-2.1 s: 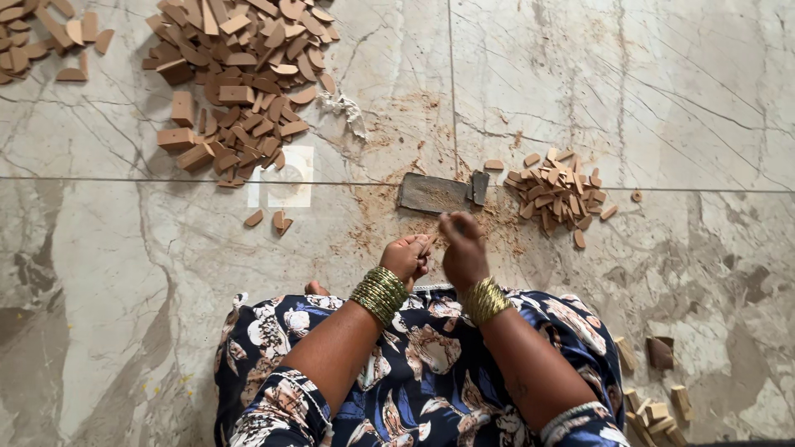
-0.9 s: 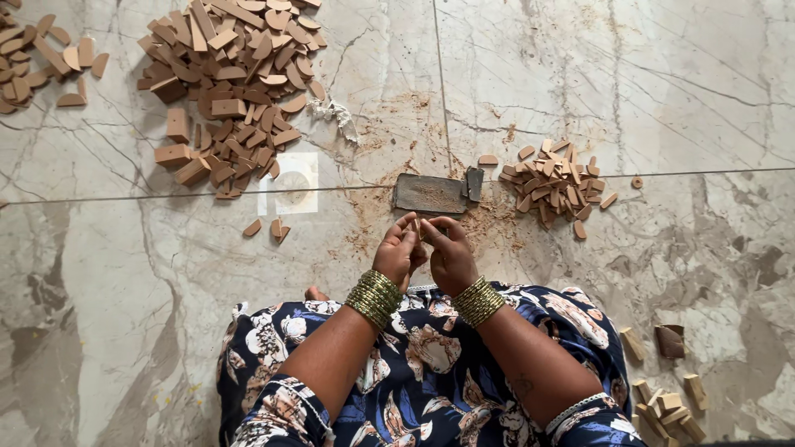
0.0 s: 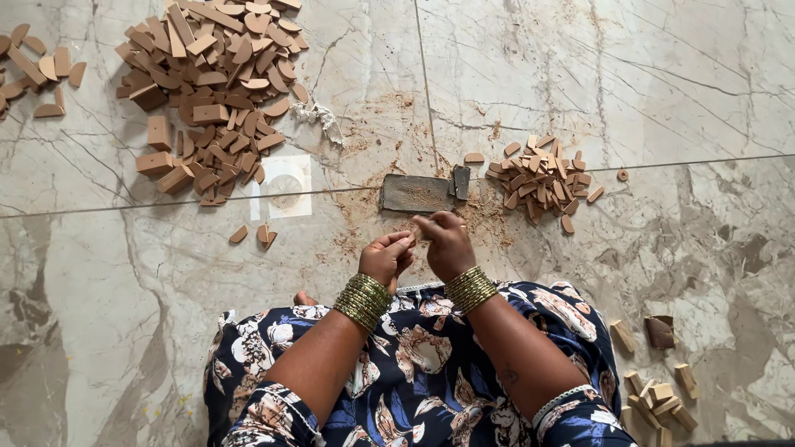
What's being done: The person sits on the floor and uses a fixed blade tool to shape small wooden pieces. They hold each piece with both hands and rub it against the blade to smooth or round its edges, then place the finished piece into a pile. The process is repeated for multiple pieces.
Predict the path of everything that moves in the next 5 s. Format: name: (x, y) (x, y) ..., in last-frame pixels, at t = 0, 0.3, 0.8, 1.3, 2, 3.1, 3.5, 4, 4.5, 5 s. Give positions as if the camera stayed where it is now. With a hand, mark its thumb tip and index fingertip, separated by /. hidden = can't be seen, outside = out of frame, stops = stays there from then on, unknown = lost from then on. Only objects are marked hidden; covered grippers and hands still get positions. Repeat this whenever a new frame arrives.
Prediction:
small dark metal blade: hidden hidden hidden hidden (428, 228) (433, 226) (418, 242) (411, 250) (423, 239) (434, 228)
left hand: (404, 239)/(407, 233) (405, 237)/(410, 230) (408, 246)/(413, 239) (407, 243)/(413, 237) (408, 246)/(419, 252) (405, 238)/(403, 256) (398, 231)/(399, 253) (413, 258)/(411, 266) (408, 261)/(403, 276) (405, 256)/(402, 269)
right hand: (432, 230)/(417, 217) (423, 239)/(404, 227) (423, 240)/(410, 222) (421, 244)/(408, 220) (442, 236)/(431, 210) (435, 233)/(427, 205) (409, 239)/(406, 235) (414, 252)/(400, 234) stops

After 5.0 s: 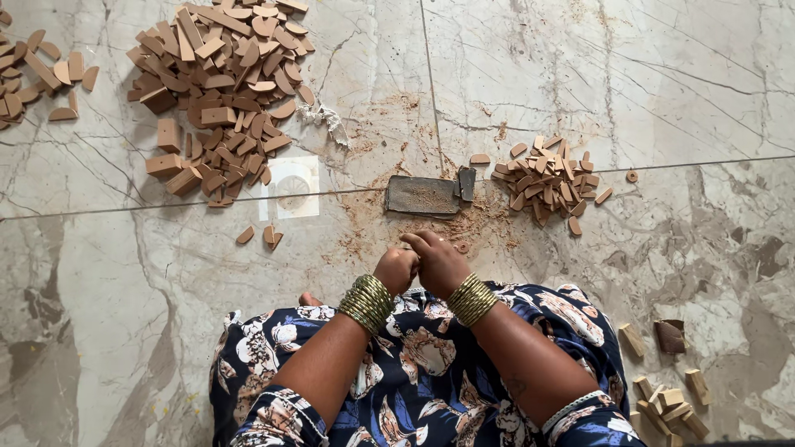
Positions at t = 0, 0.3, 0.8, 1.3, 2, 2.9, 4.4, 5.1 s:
small dark metal blade: (442, 230) (448, 224) (531, 198) (483, 212) hidden (513, 245) (425, 255) (432, 256)
small rounded wooden piece: hidden (427, 244) (519, 186) hidden hidden hidden hidden hidden
small rounded wooden piece: (268, 235) (268, 235) (268, 235) (268, 235) (268, 235) (476, 251) (423, 262) (420, 260)
left hand: (413, 257)/(410, 270) (417, 255)/(413, 270) (430, 259)/(431, 263) (455, 259)/(454, 255) (548, 373)/(560, 368) (487, 272)/(481, 265) (427, 266)/(422, 266) (418, 262)/(414, 262)
right hand: (420, 255)/(410, 236) (447, 228)/(441, 212) (518, 193)/(517, 184) (475, 207)/(478, 205) (331, 253)/(323, 246) (498, 251)/(495, 243) (434, 255)/(424, 237) (440, 259)/(431, 248)

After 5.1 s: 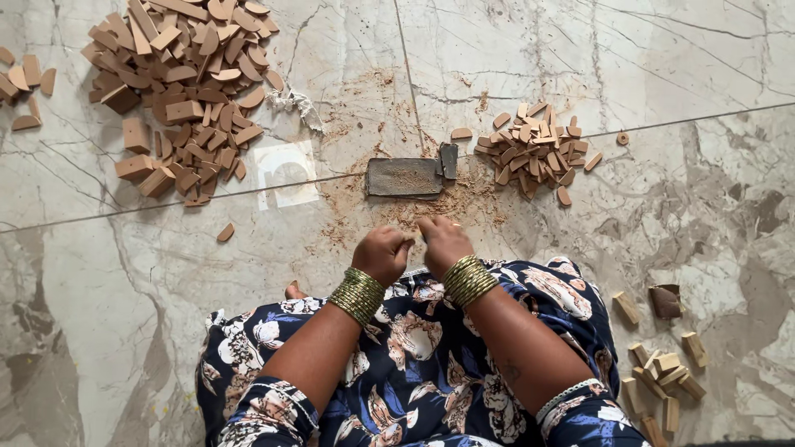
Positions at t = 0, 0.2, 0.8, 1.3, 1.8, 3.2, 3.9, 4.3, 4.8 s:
small dark metal blade: (422, 236) (424, 227) (413, 238) (410, 253) (431, 232) hidden hidden (431, 223) (433, 230)
small rounded wooden piece: (409, 241) (407, 240) (403, 237) (399, 227) (408, 241) hidden (411, 245) (409, 230) (411, 239)
left hand: (407, 243)/(404, 244) (401, 250)/(398, 251) (401, 239)/(400, 244) (393, 225)/(395, 242) (405, 235)/(402, 256) (415, 247)/(422, 252) (407, 239)/(414, 245) (401, 244)/(410, 222) (415, 243)/(419, 256)
right hand: (431, 238)/(421, 228) (436, 241)/(418, 216) (416, 241)/(408, 221) (417, 253)/(405, 214) (436, 239)/(426, 203) (410, 256)/(403, 216) (422, 243)/(408, 214) (417, 224)/(407, 221) (416, 234)/(406, 226)

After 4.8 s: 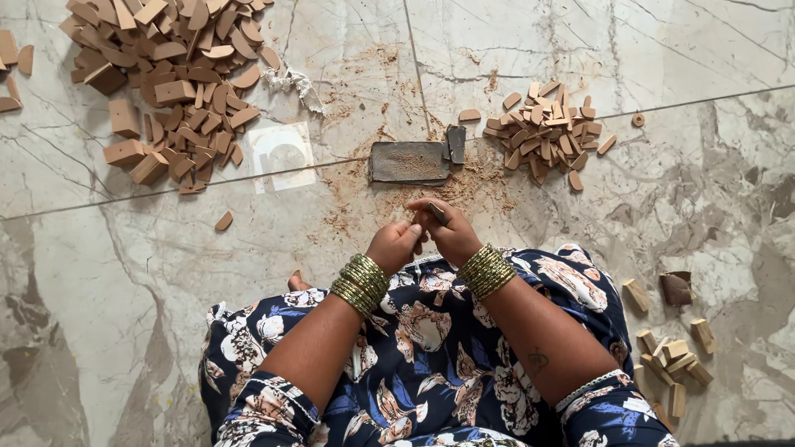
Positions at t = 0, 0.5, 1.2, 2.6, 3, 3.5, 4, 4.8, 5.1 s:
small dark metal blade: (437, 214) (431, 237) hidden (433, 204) (461, 192) (496, 178) (531, 163) hidden hidden
small rounded wooden piece: (415, 223) (413, 222) (410, 220) (416, 220) (429, 224) (431, 212) hidden hidden hidden
left hand: (419, 227)/(423, 241) (426, 251)/(416, 257) (410, 228)/(406, 239) (409, 223)/(412, 237) (422, 228)/(425, 240) (421, 220)/(425, 232) (422, 207)/(426, 213) (525, 226)/(524, 225) (524, 216)/(525, 214)
right hand: (420, 219)/(410, 210) (431, 240)/(420, 197) (427, 232)/(417, 194) (441, 224)/(429, 177) (441, 224)/(432, 182) (435, 207)/(431, 187) (515, 160)/(520, 148) (342, 266)/(319, 266) (346, 273)/(344, 276)

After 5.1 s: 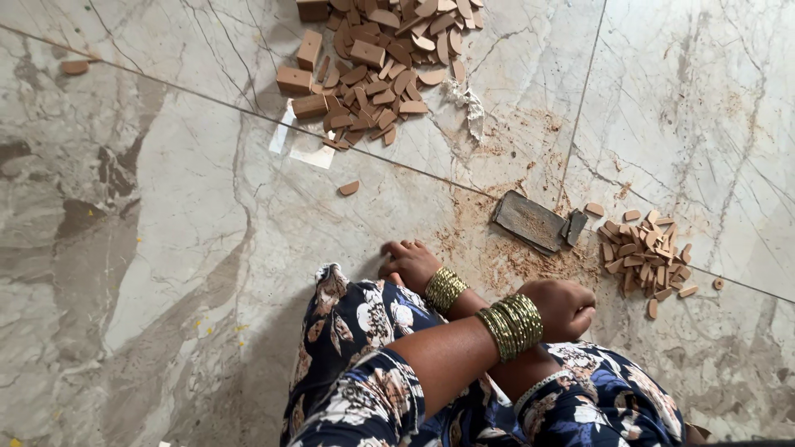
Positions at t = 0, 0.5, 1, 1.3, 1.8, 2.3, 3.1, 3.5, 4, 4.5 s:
small dark metal blade: hidden (450, 262) (578, 292) (555, 276) (526, 263) (524, 269) (517, 264) (513, 262) (528, 267) (496, 262)
small rounded wooden piece: hidden hidden hidden (531, 277) (494, 266) (497, 268) (491, 264) (489, 262) (493, 257) (493, 274)
left hand: (593, 312)/(589, 310) (588, 306)/(583, 303) (549, 294)/(541, 294) (518, 270)/(507, 279) (489, 262)/(485, 279) (489, 266)/(487, 279) (482, 261)/(479, 279) (489, 261)/(483, 274) (490, 251)/(485, 267) (490, 271)/(492, 287)
right hand: (389, 278)/(381, 279) (441, 264)/(438, 253) (560, 296)/(569, 280) (534, 275)/(547, 254) (512, 278)/(530, 244) (513, 273)/(527, 245) (486, 278)/(497, 247) (505, 259)/(498, 248) (515, 262)/(523, 244) (498, 282)/(493, 254)

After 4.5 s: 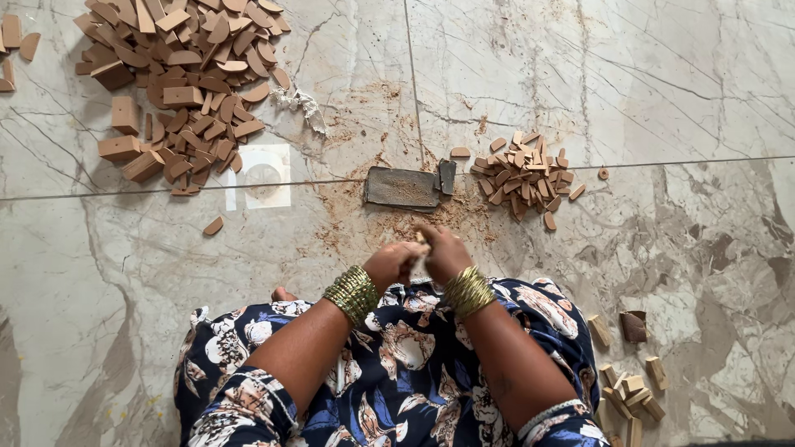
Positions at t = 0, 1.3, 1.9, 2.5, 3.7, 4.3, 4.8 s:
small rounded wooden piece: (419, 250) (408, 247) (385, 230) (391, 233) (393, 232) (398, 234) (402, 235)
left hand: (414, 249)/(423, 262) (404, 249)/(406, 255) (386, 232)/(390, 237) (389, 235)/(394, 236) (383, 225)/(398, 241) (392, 229)/(402, 241) (394, 232)/(399, 242)
right hand: (431, 254)/(417, 230) (421, 246)/(417, 213) (411, 259)/(404, 216) (419, 251)/(416, 208) (423, 247)/(417, 213) (425, 249)/(413, 208) (410, 233)/(406, 224)

